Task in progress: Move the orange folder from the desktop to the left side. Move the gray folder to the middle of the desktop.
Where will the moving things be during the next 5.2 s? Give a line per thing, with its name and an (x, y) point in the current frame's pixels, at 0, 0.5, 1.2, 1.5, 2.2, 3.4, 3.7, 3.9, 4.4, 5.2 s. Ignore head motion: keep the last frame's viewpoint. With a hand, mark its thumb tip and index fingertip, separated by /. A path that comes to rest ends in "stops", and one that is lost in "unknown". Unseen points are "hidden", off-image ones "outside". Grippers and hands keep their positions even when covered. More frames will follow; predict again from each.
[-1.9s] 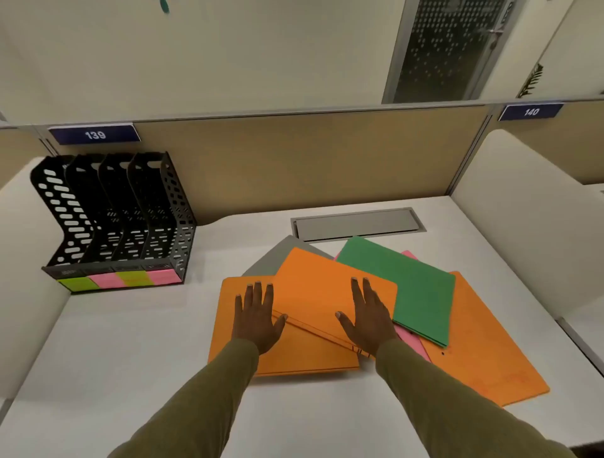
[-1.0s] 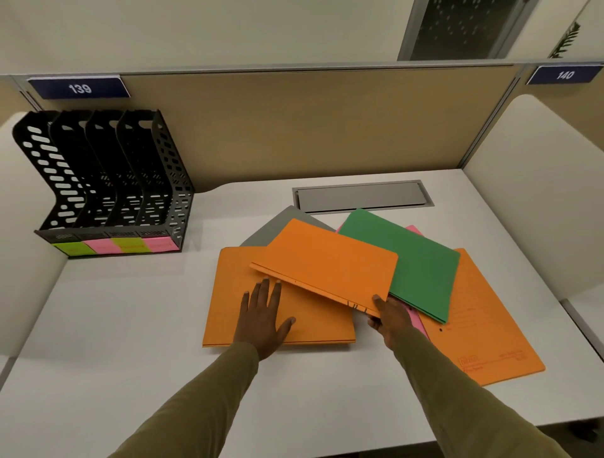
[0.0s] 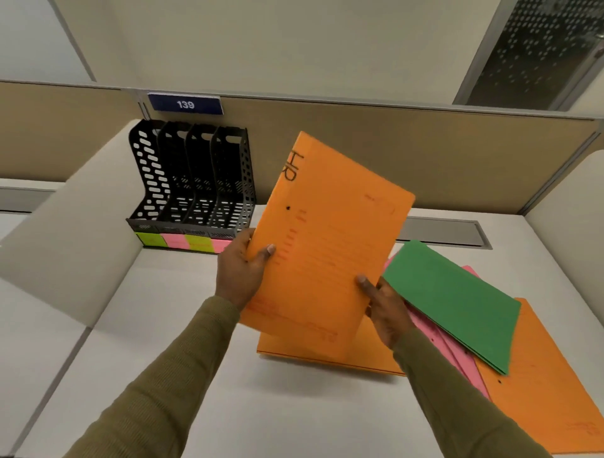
orange HR folder: (326, 247) (214, 320) (176, 336) (165, 334) (165, 334) (165, 334) (165, 334) (165, 334) hidden hidden
orange HR folder: (340, 354) (340, 354) (340, 354) (340, 354) (348, 305) (381, 283) (311, 295) (259, 310) (180, 326) (176, 326)
left hand: (268, 245)/(262, 236) (161, 312)/(160, 316) (154, 336)/(132, 318) (231, 328)/(223, 304) (338, 353)/(331, 316) (331, 264)/(322, 258) (264, 283)/(258, 279) (211, 300)/(204, 296) (131, 328)/(121, 323) (203, 317)/(190, 298)
right hand: (355, 278)/(354, 270) (259, 328)/(259, 326) (224, 342)/(228, 343) (276, 354)/(273, 359) (399, 341)/(397, 346) (421, 295)/(418, 288) (352, 306)/(352, 299) (302, 322)/(300, 315) (222, 329)/(233, 321) (262, 332)/(275, 325)

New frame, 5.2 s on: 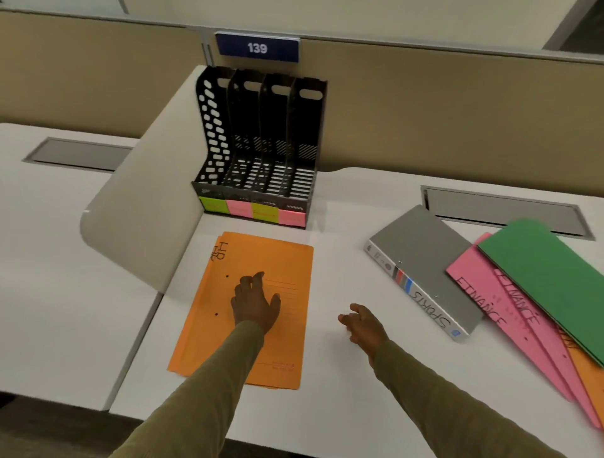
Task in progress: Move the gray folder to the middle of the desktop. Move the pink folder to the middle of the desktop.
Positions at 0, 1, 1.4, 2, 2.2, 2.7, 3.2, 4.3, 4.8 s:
gray SPORTS folder: (423, 264) (420, 262) (427, 243) (473, 221) (452, 255) (401, 323) (386, 325) (394, 320) (394, 320)
pink FINANCE folders: (510, 312) (510, 312) (510, 312) (510, 312) (510, 312) (510, 312) (510, 312) (542, 301) outside
left hand: (279, 295)/(264, 274) (416, 296)/(406, 265) (436, 287)/(442, 241) (474, 209)/(465, 190) (441, 210)/(432, 204) (373, 279)/(362, 276) (370, 297)/(339, 272) (523, 315)/(512, 319) (576, 303)/(575, 294)
right hand: (346, 317)/(354, 309) (475, 320)/(471, 327) (499, 285)/(495, 290) (564, 261)/(561, 263) (514, 285)/(517, 279) (452, 334)/(450, 327) (441, 336)/(447, 325) (582, 382)/(587, 353) (599, 378)/outside

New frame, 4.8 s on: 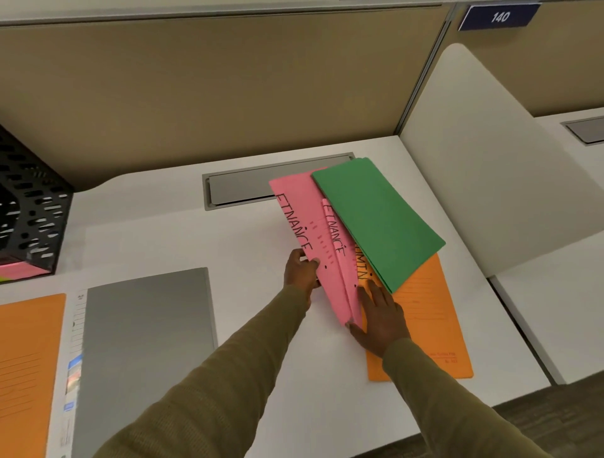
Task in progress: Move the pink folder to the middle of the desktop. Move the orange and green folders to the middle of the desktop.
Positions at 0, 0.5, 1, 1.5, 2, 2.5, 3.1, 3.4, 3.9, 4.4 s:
pink FINANCE folders: (321, 241) (332, 247) (324, 288) (299, 286) (269, 324) (265, 336) (273, 305) stops
orange ADMIN folder: (420, 319) (420, 319) (420, 319) (420, 319) (420, 319) (420, 319) (439, 306) (428, 299) (343, 303) (318, 308)
green ADMIN folder: (377, 222) (377, 222) (377, 222) (377, 222) (377, 222) (377, 222) (377, 222) (377, 222) (377, 222) (399, 219)
left hand: (316, 262)/(316, 253) (298, 243)/(301, 234) (289, 256)/(291, 253) (250, 276)/(260, 249) (243, 318)/(243, 293) (232, 332)/(226, 321) (259, 317)/(242, 291) (306, 312)/(301, 298) (311, 296)/(318, 296) (275, 300)/(281, 294)
right hand: (350, 323)/(362, 287) (360, 301)/(357, 269) (291, 327)/(297, 286) (351, 263)/(352, 246) (336, 302)/(335, 288) (330, 313)/(334, 299) (387, 321)/(411, 296) (385, 303)/(391, 286) (311, 322)/(316, 300) (362, 275)/(394, 252)

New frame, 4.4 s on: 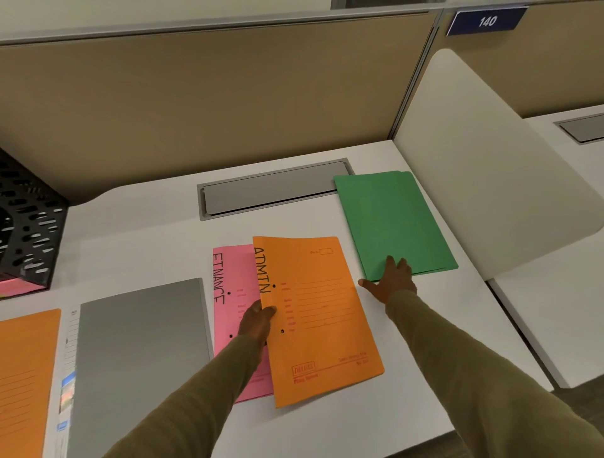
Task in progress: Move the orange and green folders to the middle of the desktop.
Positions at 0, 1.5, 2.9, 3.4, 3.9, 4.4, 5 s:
orange ADMIN folder: (316, 316) (313, 315) (324, 166) (336, 223) hidden hidden hidden
green ADMIN folder: (394, 224) (420, 250) (329, 229) (338, 261) (373, 290) (392, 282) (376, 276)
left hand: (271, 310)/(277, 304) (267, 307)/(274, 299) (261, 257)/(263, 235) (273, 279)/(282, 256) (323, 320)/(319, 296) (361, 317)/(344, 292) (306, 312)/(284, 286)
right hand: (359, 282)/(391, 257) (400, 154)/(384, 146) (381, 243)/(377, 225) (379, 268)/(381, 254) (411, 270)/(414, 259) (426, 261)/(437, 249) (329, 285)/(347, 262)

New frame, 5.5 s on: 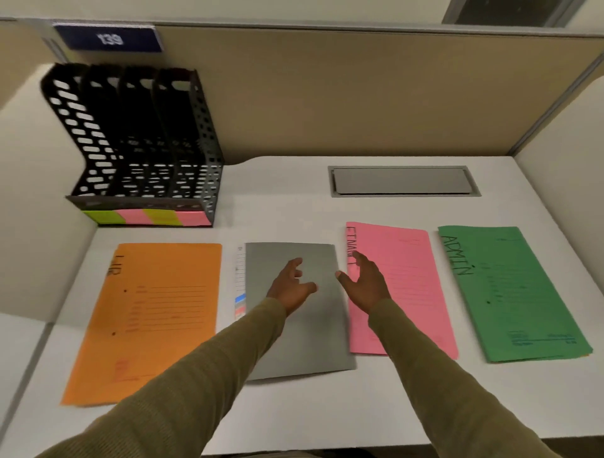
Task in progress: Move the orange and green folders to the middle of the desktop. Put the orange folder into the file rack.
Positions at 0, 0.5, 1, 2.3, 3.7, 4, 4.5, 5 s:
orange HR folder: hidden hidden hidden (163, 308) (163, 308) (163, 308) (166, 322) (88, 234)
orange HR folder: (151, 316) (151, 316) (176, 318) outside (30, 122) (17, 127) stops
left hand: (317, 285)/(300, 260) (155, 299)/(141, 283) (118, 313)/(94, 313) outside (75, 201)/(56, 189) (100, 261)/(83, 255) (111, 310)/(88, 311) (14, 235)/(16, 231)
right hand: (337, 273)/(353, 253) (194, 295)/(216, 281) (169, 315)/(193, 304) outside (34, 82)/(70, 90) (83, 186)/(106, 184) (155, 299)/(189, 286) (110, 199)/(134, 214)

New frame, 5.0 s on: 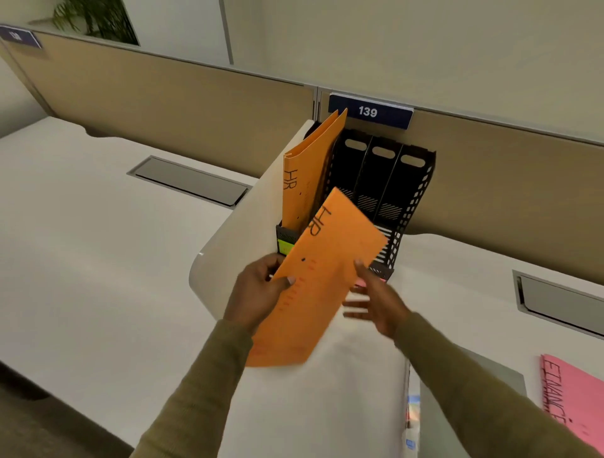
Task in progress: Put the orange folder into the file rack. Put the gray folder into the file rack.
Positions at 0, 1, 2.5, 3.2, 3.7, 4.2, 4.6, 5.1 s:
orange HR folder: (311, 279) (312, 179) (313, 170) stops
gray SPORTS folder: (458, 411) (458, 411) (463, 432) (506, 374) (463, 299) (367, 175) (347, 165) (342, 192)
left hand: (293, 275)/(298, 273) (301, 209)/(301, 199) (444, 434)/(417, 426) outside/(560, 430) (472, 405)/(456, 359) (354, 258)/(347, 227) (340, 216)/(337, 188) (337, 234)/(330, 214)
right hand: (355, 259)/(349, 272) (308, 128)/(331, 121) outside (563, 399)/(510, 395) (524, 242)/(492, 243) (413, 138)/(390, 108) (383, 116)/(377, 95) (356, 145)/(363, 134)

